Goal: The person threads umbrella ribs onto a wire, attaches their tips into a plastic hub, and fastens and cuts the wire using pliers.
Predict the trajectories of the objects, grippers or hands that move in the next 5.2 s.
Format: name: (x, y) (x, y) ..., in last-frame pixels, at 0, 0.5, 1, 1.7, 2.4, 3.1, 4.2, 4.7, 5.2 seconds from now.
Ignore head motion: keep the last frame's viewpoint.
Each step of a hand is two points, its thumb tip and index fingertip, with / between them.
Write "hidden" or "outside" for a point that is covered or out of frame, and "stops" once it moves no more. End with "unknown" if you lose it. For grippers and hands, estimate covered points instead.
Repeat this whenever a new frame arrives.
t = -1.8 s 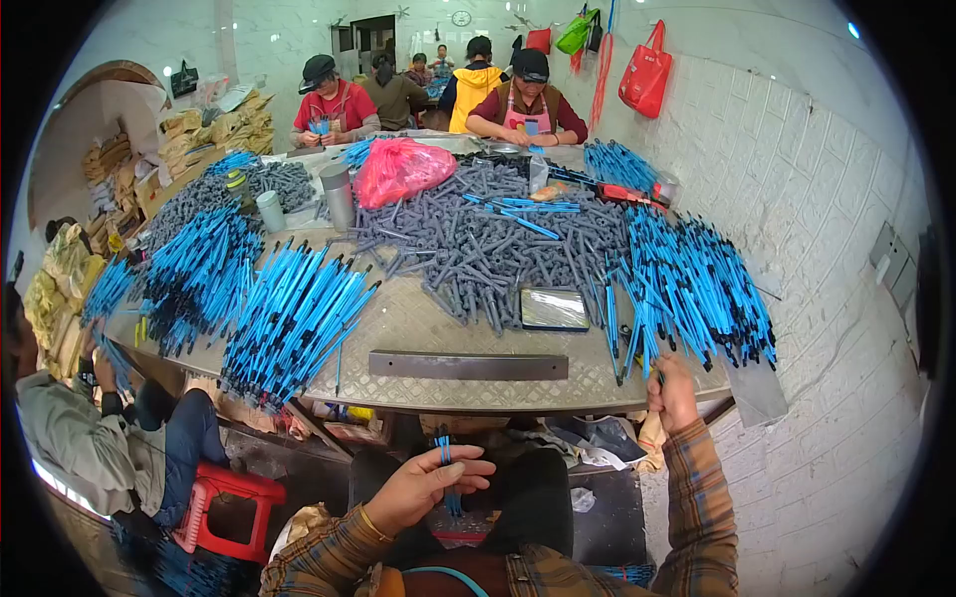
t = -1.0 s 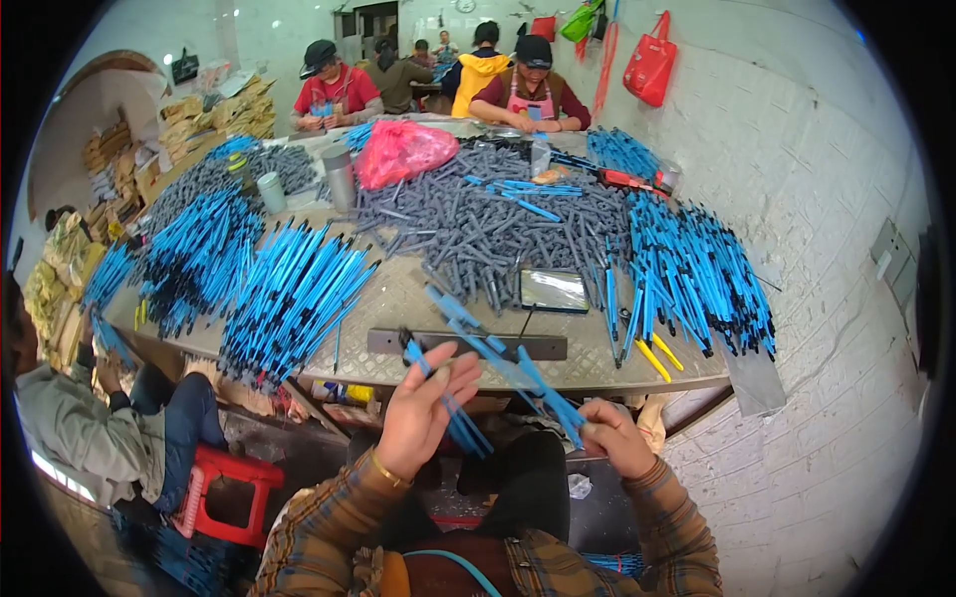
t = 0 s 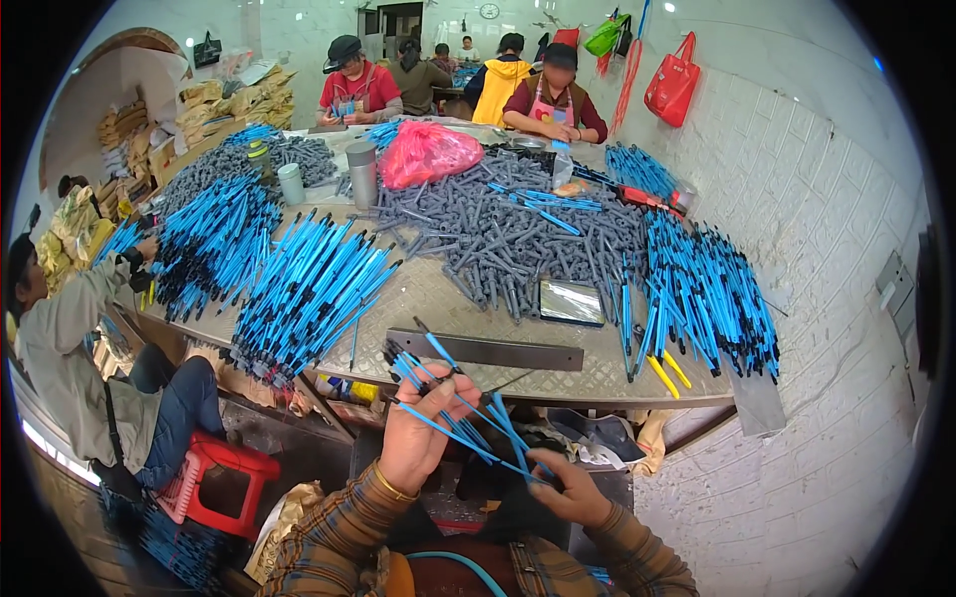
bundle of blue umbrella ribs: (439, 400) (447, 418) (450, 460) (457, 457) (468, 414) (426, 406) (456, 424) (450, 382) (480, 400)
blue folding umbrella rib: (481, 400) (487, 420) hidden hidden hidden hidden hidden hidden hidden
blue folding umbrella rib: hidden hidden hidden (706, 311) (602, 332) (483, 421) hidden hidden hidden
blue folding umbrella rib: hidden hidden hidden hidden hidden hidden (603, 344) (508, 409) (522, 418)
left hand: (447, 387)/(446, 372) (439, 401)/(450, 392) (460, 481)/(481, 483) (467, 463)/(490, 455) (470, 399)/(482, 387) (437, 384)/(424, 372) (470, 420)/(484, 406) (476, 376)/(471, 365) (460, 379)/(465, 366)
right hand: (536, 483)/(527, 459) (554, 466)/(548, 443) (622, 366)/(634, 360) (701, 347)/(709, 341) (642, 370)/(644, 383) (544, 498)/(549, 487) (630, 398)/(634, 406) (555, 490)/(560, 484) (565, 479)/(563, 457)

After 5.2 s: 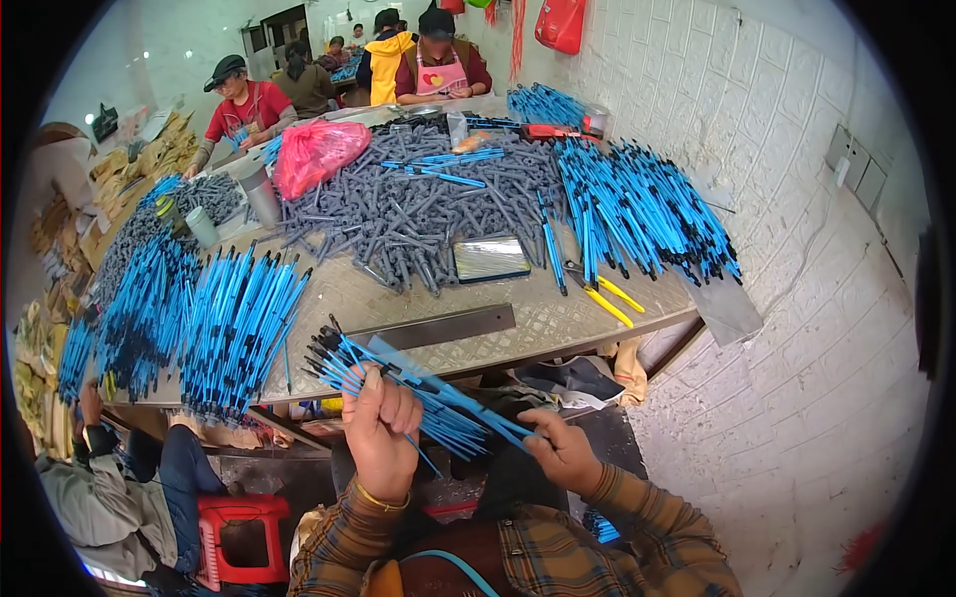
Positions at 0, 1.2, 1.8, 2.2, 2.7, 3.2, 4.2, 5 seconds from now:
bundle of blue umbrella ribs: (396, 396) (368, 392) (404, 404) (403, 430) (394, 424) (392, 426) (389, 426) (356, 385)
blue folding umbrella rib: (551, 246) (543, 283) (428, 402) hidden hidden hidden hidden hidden
blue folding umbrella rib: hidden hidden hidden hidden (625, 209) (615, 181) (578, 226) (404, 388)
left hand: (370, 380)/(370, 365) (372, 388)/(381, 354) (382, 396)/(391, 380) (419, 440)/(431, 431) (408, 435)/(422, 421) (405, 435)/(417, 410) (395, 420)/(402, 401) (370, 368)/(356, 365)
right hand: (526, 446)/(519, 423) (606, 331)/(603, 338) (485, 457)/(478, 446) (620, 288)/(623, 279) (630, 246)/(639, 246) (633, 210)/(642, 212) (603, 235)/(616, 244) (467, 468)/(474, 464)

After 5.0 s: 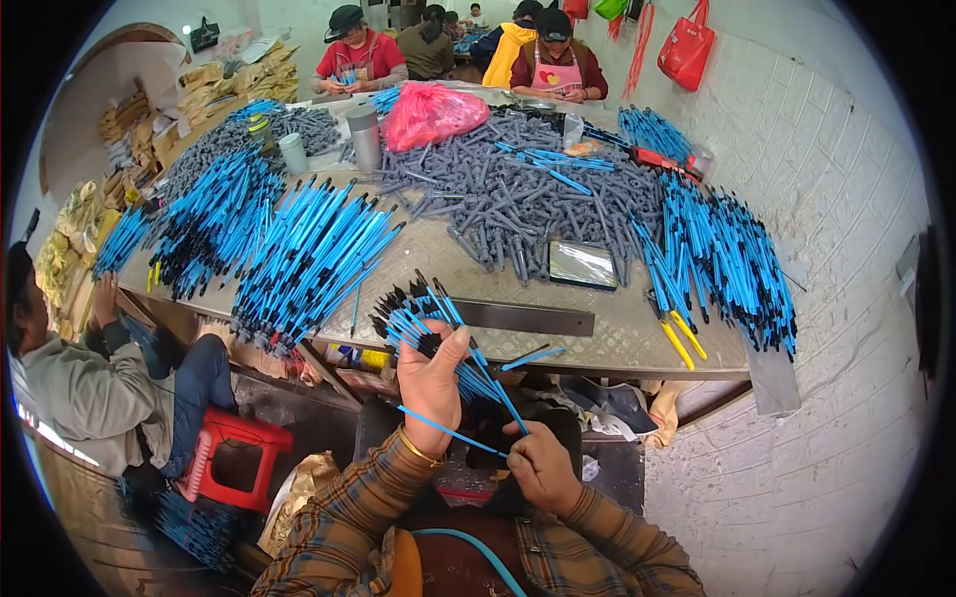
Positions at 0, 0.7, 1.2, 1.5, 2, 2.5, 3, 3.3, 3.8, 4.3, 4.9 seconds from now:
bundle of blue umbrella ribs: (438, 346) (464, 368) (550, 391) (520, 413) (445, 466) (358, 452) (373, 467) (416, 447) (463, 353) (458, 356) (465, 341)
blue folding umbrella rib: (481, 363) (497, 374) hidden hidden hidden hidden hidden hidden hidden hidden hidden
left hand: (458, 333)/(443, 327) (468, 355)/(465, 344) (547, 419)/(558, 412) (499, 404)/(515, 413) (465, 444)/(494, 477) (342, 420)/(384, 448) (368, 447)/(411, 467) (412, 432)/(449, 457) (473, 386)/(490, 373) (469, 386)/(484, 370) (480, 356)/(490, 341)
right hand: (511, 457)/(518, 455) (524, 450)/(528, 445) (712, 537)/(686, 543) (763, 549)/(767, 552) (519, 491)/(518, 403) (432, 461)/(417, 396) (440, 480)/(412, 406) (494, 451)/(430, 390) (564, 274)/(562, 264) (580, 268)/(586, 267) (590, 259)/(591, 256)

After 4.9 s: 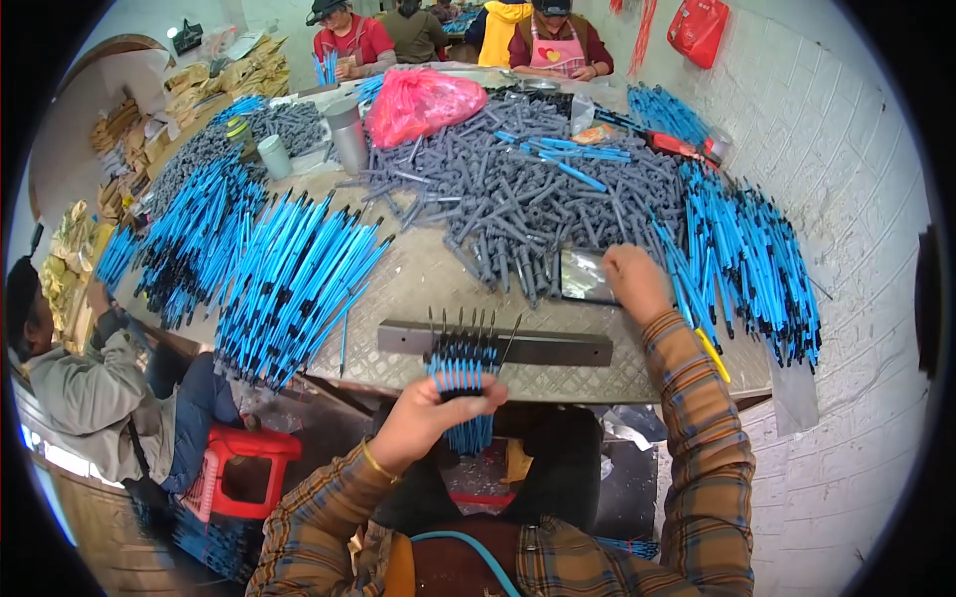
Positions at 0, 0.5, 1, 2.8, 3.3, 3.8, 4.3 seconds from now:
bundle of blue umbrella ribs: (463, 385) (462, 386) (461, 383) (469, 392) (464, 411) (463, 393) (469, 396)
thin metal wire: (600, 264) (496, 341) (489, 355) (468, 382) (444, 384) (443, 389) (458, 385)
left hand: (481, 402)/(492, 383) (480, 397)/(489, 379) (477, 399)/(487, 383) (487, 420)/(500, 407) stops
right hand: (605, 268)/(606, 264) (527, 368)/(519, 355) (526, 368)/(517, 355) (494, 395)/(488, 380) (469, 393)/(465, 380) (466, 403)/(461, 387) (593, 278)/(594, 273)

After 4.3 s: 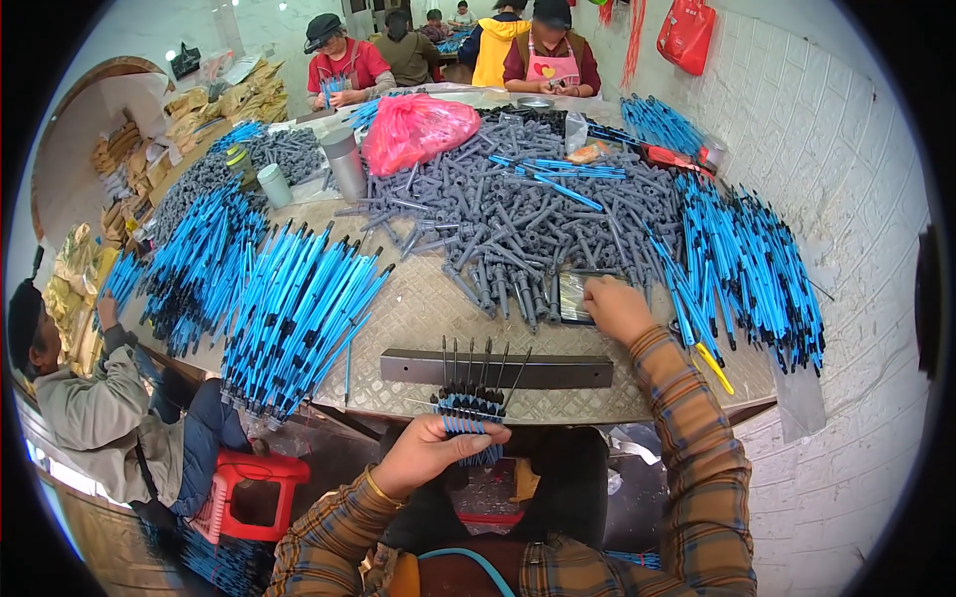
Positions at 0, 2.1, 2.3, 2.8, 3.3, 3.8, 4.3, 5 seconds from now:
thin metal wire: (460, 410) (463, 409) (465, 409) (474, 422) (477, 427) (476, 429) stops
thin metal wire: (586, 293) (505, 393) (508, 395) (502, 404) (483, 401) (470, 418) (467, 430) (467, 430)
right hand: (591, 298)/(593, 293) (546, 408)/(526, 393) (548, 410)/(527, 394) (545, 419)/(523, 404) (517, 426)/(501, 397) (510, 430)/(492, 400) (515, 431)/(492, 402) (503, 433)/(481, 404)

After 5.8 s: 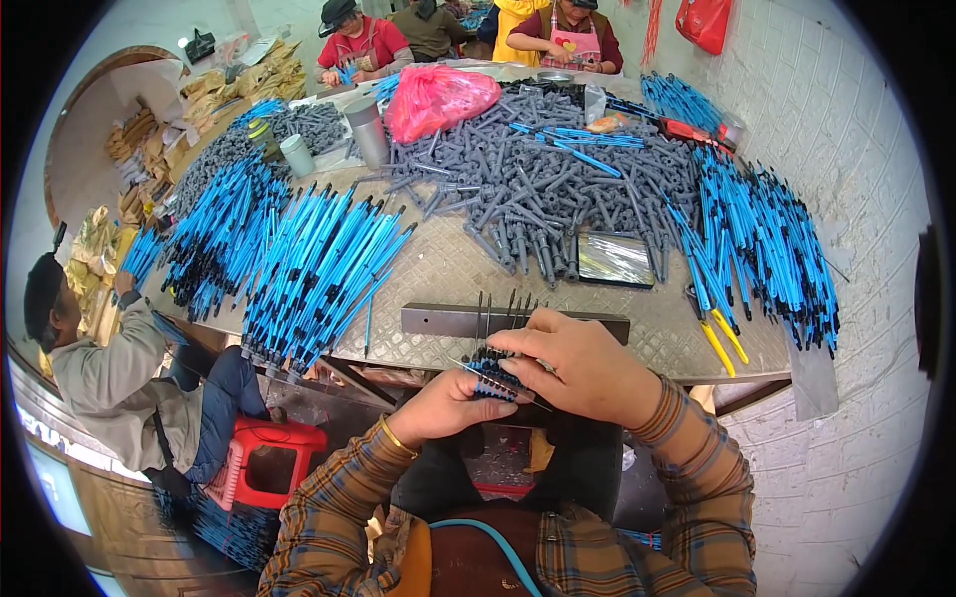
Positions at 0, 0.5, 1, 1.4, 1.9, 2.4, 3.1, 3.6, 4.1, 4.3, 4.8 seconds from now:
thin metal wire: (499, 384) (498, 390) (493, 374) (495, 388) (491, 393) (490, 337) stops
right hand: (519, 370)/(500, 342) (505, 369)/(490, 352) (511, 362)/(485, 344) (501, 370)/(480, 356) (490, 372)/(490, 359) (474, 350)/(474, 337) (532, 353)/(537, 343) (532, 369)/(533, 356) (619, 261)/(623, 257) stops

